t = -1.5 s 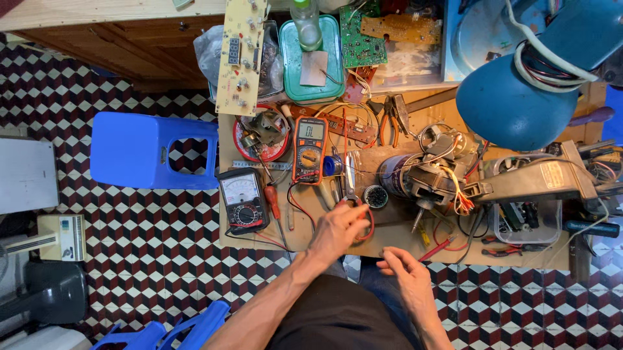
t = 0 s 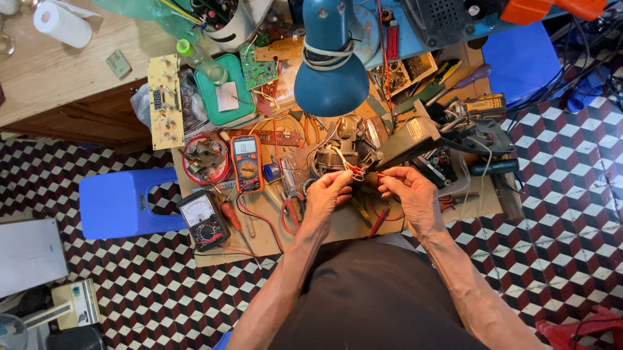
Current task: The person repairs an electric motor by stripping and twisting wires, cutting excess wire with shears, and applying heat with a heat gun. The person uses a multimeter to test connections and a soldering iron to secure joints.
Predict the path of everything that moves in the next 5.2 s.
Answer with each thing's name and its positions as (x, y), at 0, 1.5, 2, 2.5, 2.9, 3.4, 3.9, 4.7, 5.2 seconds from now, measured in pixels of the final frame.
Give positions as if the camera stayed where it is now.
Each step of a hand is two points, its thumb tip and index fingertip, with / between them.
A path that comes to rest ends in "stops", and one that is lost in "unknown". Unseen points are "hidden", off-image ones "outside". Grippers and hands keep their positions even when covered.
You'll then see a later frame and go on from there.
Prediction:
bundle of red and white motor wires: (354, 171) (366, 171) (366, 170) (372, 172) stops
left hand: (347, 174)/(349, 174) (362, 174)/(370, 178) (362, 173)/(370, 177) (367, 178)/(375, 180) (367, 176)/(374, 181) (371, 182)/(378, 184) stops
right hand: (388, 178)/(385, 174) (371, 185)/(376, 183) (369, 186)/(374, 180) (389, 185)/(379, 189) (374, 190)/(380, 184) (377, 188)/(380, 185) (381, 194)/(381, 193) (381, 190)/(384, 189) (393, 194)/(388, 192)

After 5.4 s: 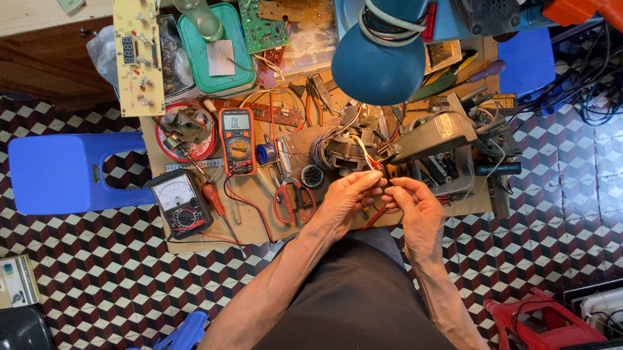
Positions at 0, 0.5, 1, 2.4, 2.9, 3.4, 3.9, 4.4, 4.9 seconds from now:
left hand: (373, 174)/(378, 176) (372, 172)/(376, 174) (372, 172)/(378, 174) (372, 175)/(377, 175) (372, 176)/(377, 177) (367, 174)/(373, 175) (364, 160)/(366, 166) (366, 188)/(370, 181) (363, 188)/(363, 181)
right hand: (398, 189)/(395, 181) (403, 188)/(399, 183) (400, 187)/(395, 182) (397, 186)/(392, 182) (394, 186)/(390, 183) (384, 175)/(380, 172) (387, 182)/(377, 180) (372, 189)/(371, 188) (381, 187)/(381, 182)

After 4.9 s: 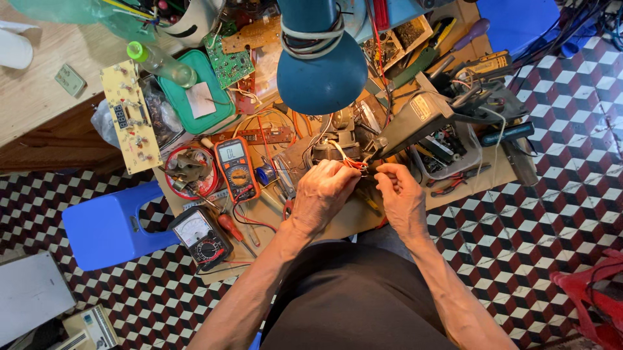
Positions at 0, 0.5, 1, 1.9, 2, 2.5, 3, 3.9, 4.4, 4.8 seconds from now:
left hand: (356, 181)/(354, 175) (352, 184)/(352, 175) (344, 175)/(344, 168) (341, 162)/(339, 155) (340, 160)/(338, 153) (340, 157)/(338, 150) (344, 165)/(340, 158) (347, 173)/(343, 165) (349, 164)/(343, 159) (348, 164)/(343, 160)
right hand: (380, 175)/(380, 170) (369, 175)/(366, 165) (361, 172)/(359, 165) (352, 170)/(354, 162) (353, 168)/(354, 162) (356, 171)/(349, 171) (351, 173)/(343, 173) (354, 177)/(348, 174) (357, 177)/(351, 176) (368, 176)/(365, 176)

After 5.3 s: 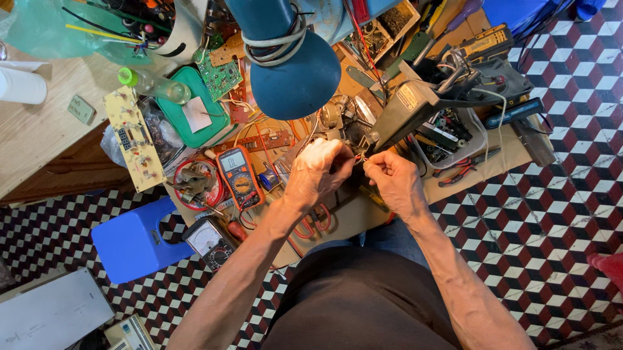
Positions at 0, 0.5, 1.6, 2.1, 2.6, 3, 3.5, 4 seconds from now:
bundle of red and white motor wires: (357, 158) (355, 153) (350, 154) (349, 157) (348, 157) (354, 157) (367, 155) (370, 153)
right hand: (368, 165)/(367, 167) (361, 163)/(366, 162) (363, 155)/(364, 150) (364, 160)/(359, 155) (355, 166)/(355, 158) (365, 159)/(369, 155) (383, 157)/(388, 167) (389, 154)/(388, 160)

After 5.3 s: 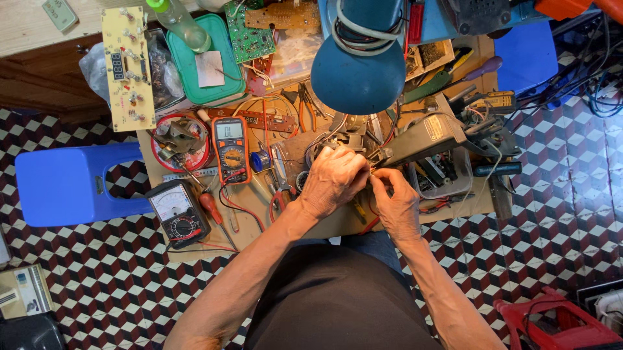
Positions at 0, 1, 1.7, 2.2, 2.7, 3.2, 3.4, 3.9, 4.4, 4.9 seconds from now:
right hand: (374, 178)/(378, 173) (381, 186)/(387, 171) (377, 181)/(380, 179) (378, 185)/(373, 187) (371, 184)/(376, 177) (376, 184)/(374, 186) (377, 182)/(372, 185) (372, 188)/(376, 180) (374, 183)/(378, 182) (378, 188)/(368, 191)

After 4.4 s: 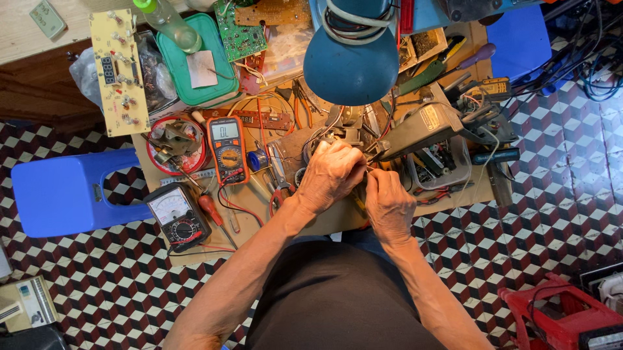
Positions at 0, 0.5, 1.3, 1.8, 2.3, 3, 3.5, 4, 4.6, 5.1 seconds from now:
bundle of red and white motor wires: (369, 167) (366, 173) (368, 171) (366, 170) (356, 169) (352, 159) (344, 159) stops
left hand: (364, 168)/(360, 163) (362, 169)/(359, 164) (363, 169)/(359, 164) (360, 171)/(356, 166) (351, 173)/(351, 169) (351, 164)/(347, 160) (343, 163)/(339, 158) stops
right hand: (371, 176)/(374, 175) (375, 180)/(365, 185) (371, 178)/(370, 179) (377, 183)/(380, 171) (359, 175)/(363, 169) (357, 163)/(358, 158) (348, 167)/(350, 162) (341, 172)/(343, 161) (341, 177)/(342, 168) (345, 168)/(347, 164)

